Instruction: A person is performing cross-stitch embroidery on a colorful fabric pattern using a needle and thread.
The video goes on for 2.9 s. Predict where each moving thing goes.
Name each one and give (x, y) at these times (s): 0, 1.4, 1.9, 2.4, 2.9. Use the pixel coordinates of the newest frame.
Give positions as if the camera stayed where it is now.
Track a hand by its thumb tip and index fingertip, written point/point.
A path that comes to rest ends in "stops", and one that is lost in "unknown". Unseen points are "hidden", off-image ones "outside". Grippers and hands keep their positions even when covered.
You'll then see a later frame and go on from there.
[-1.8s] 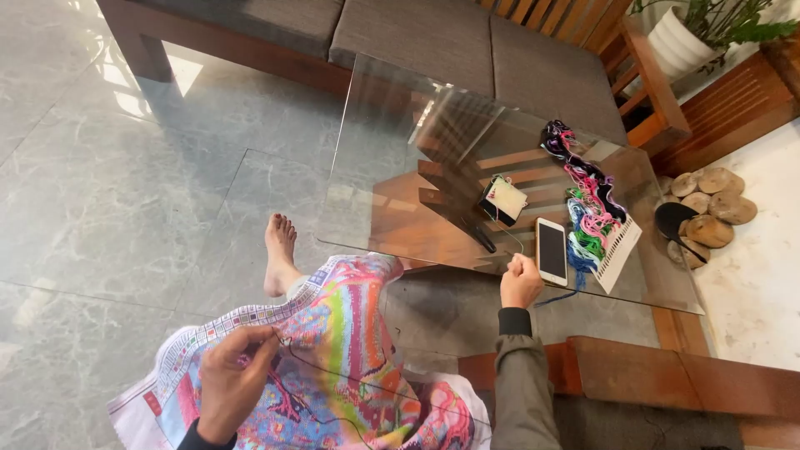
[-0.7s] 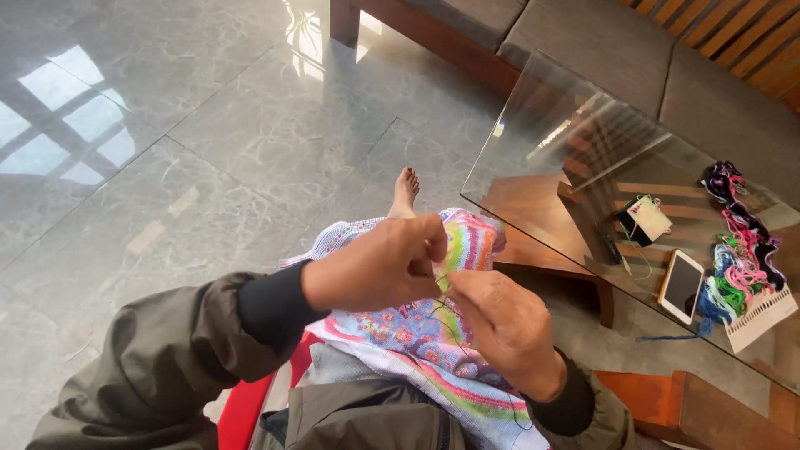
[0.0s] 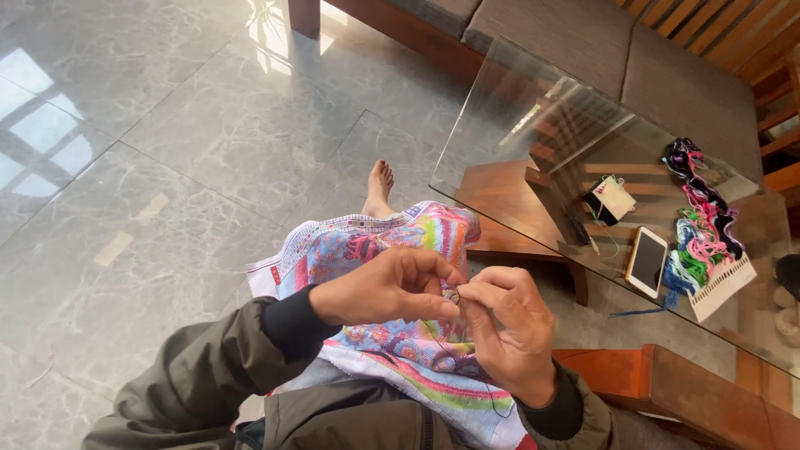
needle with black thread: (454, 297) (417, 343) (402, 311) (421, 345) (433, 345)
left hand: (453, 312)/(460, 295) (405, 337)/(404, 320) (384, 309)/(384, 314) (423, 344)/(415, 354) (435, 354)/(443, 344)
right hand: (465, 296)/(461, 291) (428, 346)/(424, 349) (432, 337)/(438, 322) (419, 348)/(423, 347) (438, 345)/(438, 344)

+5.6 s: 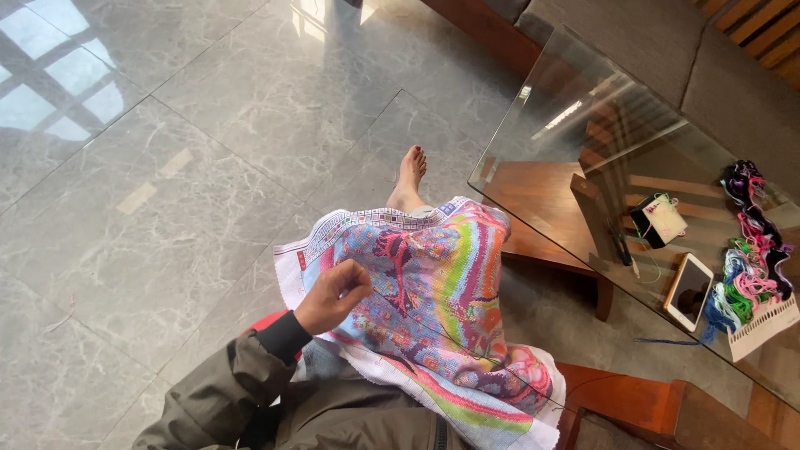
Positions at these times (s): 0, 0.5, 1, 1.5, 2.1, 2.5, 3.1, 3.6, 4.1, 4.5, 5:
needle with black thread: (462, 350) (404, 340) (407, 341) (409, 345) (421, 344) (411, 343) (422, 352) (417, 344) (421, 353) (426, 365) (428, 367)
left hand: (366, 287)/(362, 289) (399, 335)/(388, 330) (401, 340)/(399, 329) (392, 348)/(404, 334) (411, 348)/(421, 353) (405, 337)/(406, 339) (417, 358)/(418, 359) (410, 346)/(412, 349) (417, 353)/(421, 350) (431, 375)/(412, 376) (431, 376)/(410, 371)
right hand: (730, 436)/(719, 432) (402, 346)/(403, 342) (405, 351)/(411, 308) (419, 343)/(416, 341) (429, 340)/(427, 340) (406, 355)/(402, 352) (426, 351)/(423, 356) (408, 358)/(405, 349) (422, 363)/(421, 365) (432, 358)/(428, 362) (433, 358)/(431, 363)

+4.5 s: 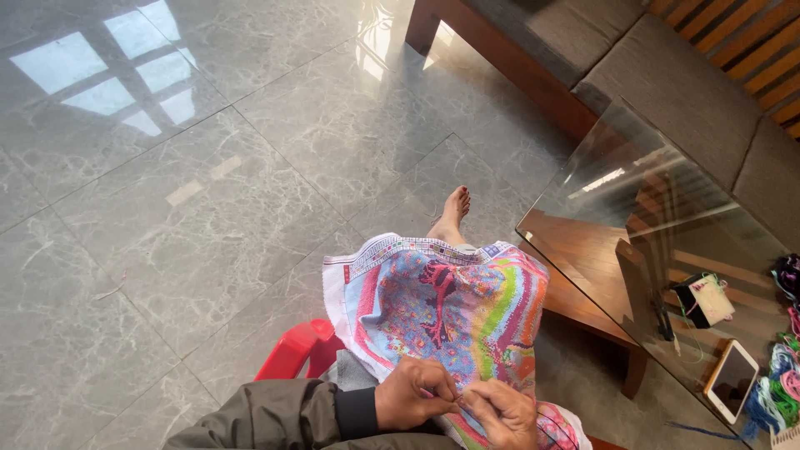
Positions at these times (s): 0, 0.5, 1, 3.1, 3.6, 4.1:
needle with black thread: (459, 400) (463, 402) (462, 395) (427, 351) (410, 350) (501, 358)
left hand: (462, 411)/(444, 408) (465, 412)/(445, 402) (467, 406)/(441, 401) (315, 256)/(298, 256) (290, 244)/(277, 247) (403, 268)/(416, 255)

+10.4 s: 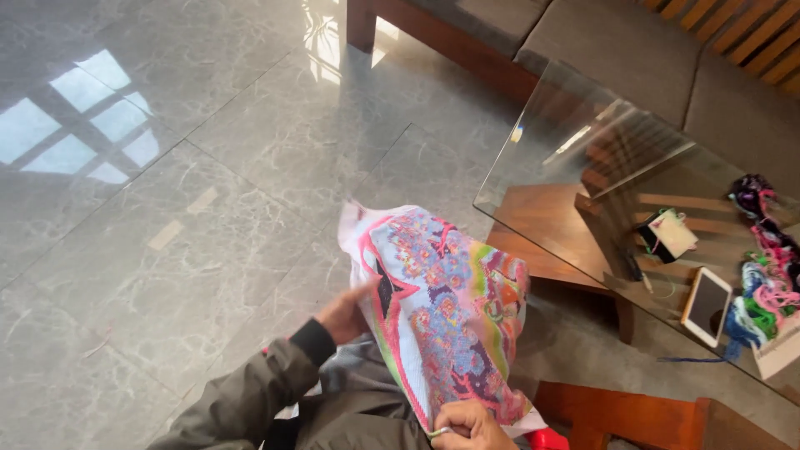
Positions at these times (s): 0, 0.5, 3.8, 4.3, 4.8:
colorful cross-stitch fabric: (444, 312) (442, 309) (406, 320) (403, 319) (399, 313)
left hand: (379, 280)/(395, 287) (397, 291)/(404, 282) (313, 331)/(309, 317) (312, 325)/(309, 311) (299, 306)/(295, 295)
right hand: (432, 440)/(448, 443) (466, 447)/(462, 414) unknown

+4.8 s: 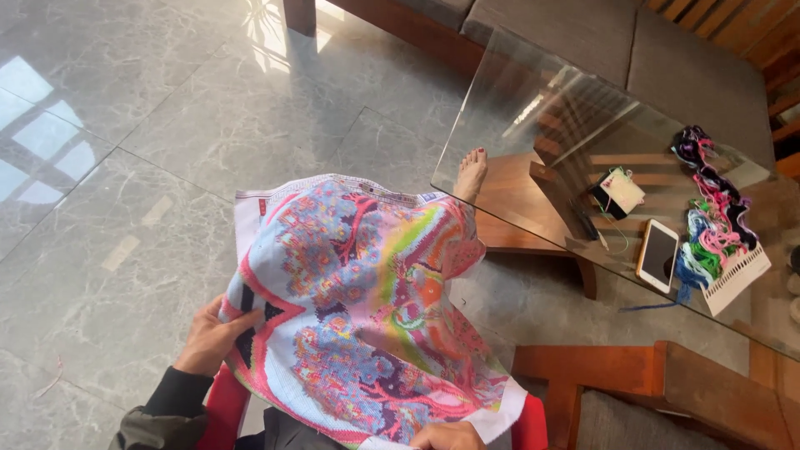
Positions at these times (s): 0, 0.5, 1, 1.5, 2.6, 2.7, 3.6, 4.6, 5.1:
colorful cross-stitch fabric: (365, 306) (354, 308) (341, 308) (341, 309) (333, 307) (333, 307) (340, 306) (348, 312) (346, 313)
needle with black thread: hidden hidden (404, 400) (428, 387) hidden hidden (417, 370) stops
left hand: (261, 314)/(255, 302) (210, 281)/(203, 265) (194, 286)/(187, 272) (194, 288)/(185, 275) (185, 287)/(175, 280) (185, 287)/(175, 280) (201, 294)/(190, 289) (214, 302)/(204, 299) (214, 306)/(203, 301)
right hand: outside (409, 437)/(407, 414) (412, 428)/(411, 417) (440, 354)/(446, 317) (382, 383)/(385, 347) (383, 381)/(385, 348) (421, 342)/(434, 309) (417, 344)/(431, 308) (420, 345)/(430, 318)

